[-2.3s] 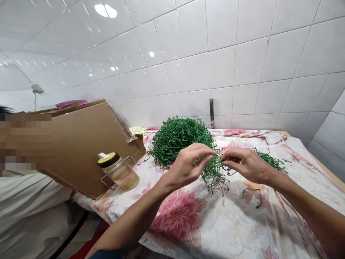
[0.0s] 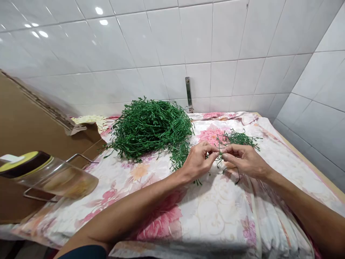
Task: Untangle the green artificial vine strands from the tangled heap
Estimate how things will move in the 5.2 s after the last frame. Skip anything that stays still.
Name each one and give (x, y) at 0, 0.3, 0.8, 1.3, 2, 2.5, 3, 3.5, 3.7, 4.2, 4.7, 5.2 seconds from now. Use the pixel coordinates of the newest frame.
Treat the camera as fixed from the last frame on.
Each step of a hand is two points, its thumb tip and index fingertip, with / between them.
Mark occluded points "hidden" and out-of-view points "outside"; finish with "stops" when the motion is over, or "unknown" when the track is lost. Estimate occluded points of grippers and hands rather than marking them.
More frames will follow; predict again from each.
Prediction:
right hand: (223, 155)/(222, 158) (224, 156)/(222, 158) (226, 156)/(223, 159) (232, 143)/(230, 142) (221, 148)/(221, 149) (220, 150)/(221, 152) (218, 152)/(221, 155) (226, 150)/(223, 150) (223, 151)/(221, 149) (221, 149)/(221, 152) (223, 154)/(223, 157) (224, 154)/(224, 157)

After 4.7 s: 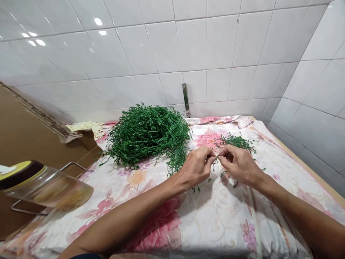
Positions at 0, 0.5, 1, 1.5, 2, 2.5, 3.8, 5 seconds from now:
right hand: (221, 158)/(221, 160) (221, 158)/(222, 161) (221, 157)/(222, 160) (221, 156)/(219, 160) (220, 156)/(221, 161) (221, 155)/(221, 159) (215, 158)/(214, 159) (216, 156)/(215, 159)

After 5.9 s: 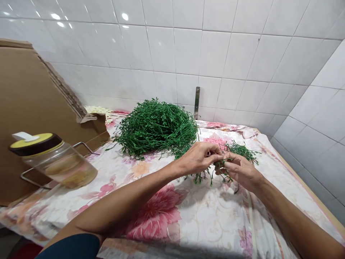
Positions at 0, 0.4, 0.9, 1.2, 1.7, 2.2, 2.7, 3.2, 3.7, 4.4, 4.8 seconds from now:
bunch of green artificial vine strands: (205, 172) (206, 174) (200, 177) (199, 176) (201, 177) (202, 178) (204, 178) (203, 170) (203, 171) (201, 175) (201, 174)
left hand: (226, 157)/(222, 162) (224, 157)/(219, 163) (222, 166)/(219, 169) (221, 167)/(219, 171) (218, 165)/(217, 168) (216, 165)/(215, 170) (217, 164)/(216, 165) (218, 152)/(214, 159) (219, 153)/(217, 156) (219, 159)/(219, 161) (222, 158)/(218, 163)
right hand: (227, 165)/(224, 164) (226, 164)/(225, 166) (222, 167)/(226, 170) (224, 169)/(225, 170) (221, 169)/(223, 172) (219, 167)/(222, 172) (221, 166)/(222, 169) (237, 151)/(238, 153) (234, 153)/(233, 150) (225, 160)/(224, 160) (225, 161)/(222, 161)

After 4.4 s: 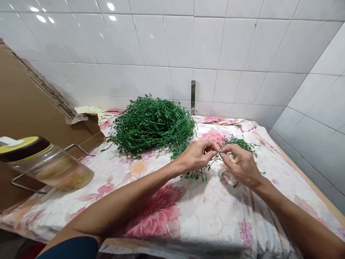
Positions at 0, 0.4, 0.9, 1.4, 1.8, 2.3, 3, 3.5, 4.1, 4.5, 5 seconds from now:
left hand: (216, 154)/(217, 156) (220, 153)/(216, 158) (221, 150)/(210, 155) (224, 151)/(213, 157) (223, 153)/(216, 158) (221, 153)/(215, 159) (217, 155)/(216, 159) (214, 151)/(215, 154) (221, 147)/(218, 153) (218, 148)/(216, 149) (221, 154)/(221, 154)
right hand: (223, 155)/(222, 155) (223, 155)/(220, 155) (223, 153)/(220, 153) (222, 155)/(221, 153) (223, 155)/(223, 155) (223, 157)/(220, 156) (221, 160)/(220, 160) (219, 155)/(219, 157) (237, 142)/(238, 143) (233, 145)/(231, 142) (222, 157)/(220, 159)

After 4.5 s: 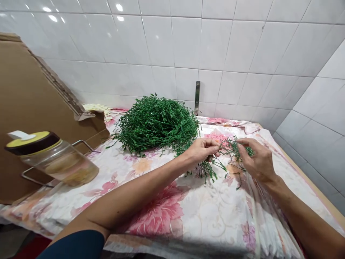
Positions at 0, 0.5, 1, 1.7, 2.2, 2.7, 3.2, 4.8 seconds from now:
bunch of green artificial vine strands: (206, 167) (209, 171) (206, 172) (203, 171) (201, 169) (200, 163) (205, 169) (199, 162)
left hand: (222, 150)/(220, 150) (225, 155)/(226, 155) (223, 159)/(223, 159) (223, 160)/(216, 164) (215, 152)/(211, 156) (220, 144)/(210, 150) (228, 152)/(215, 158) (216, 139)/(216, 144)
right hand: (238, 147)/(236, 144) (226, 158)/(224, 161) (228, 160)/(228, 162) (224, 163)/(227, 166) (225, 164)/(227, 167) (246, 143)/(247, 144) (225, 156)/(224, 151) (243, 147)/(239, 138)

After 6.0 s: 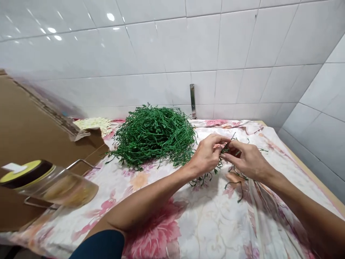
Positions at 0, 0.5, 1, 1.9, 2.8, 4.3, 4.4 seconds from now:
left hand: (222, 147)/(231, 142) (224, 155)/(227, 150) (225, 155)/(224, 159) (227, 155)/(225, 159) (227, 159)/(221, 164) (236, 163)/(225, 167) (236, 163)/(226, 167)
right hand: (223, 156)/(226, 157) (228, 158)/(230, 159) (227, 160)/(229, 160) (230, 155)/(232, 161) (229, 160)/(227, 161) (231, 162)/(232, 166) (231, 162)/(233, 166)

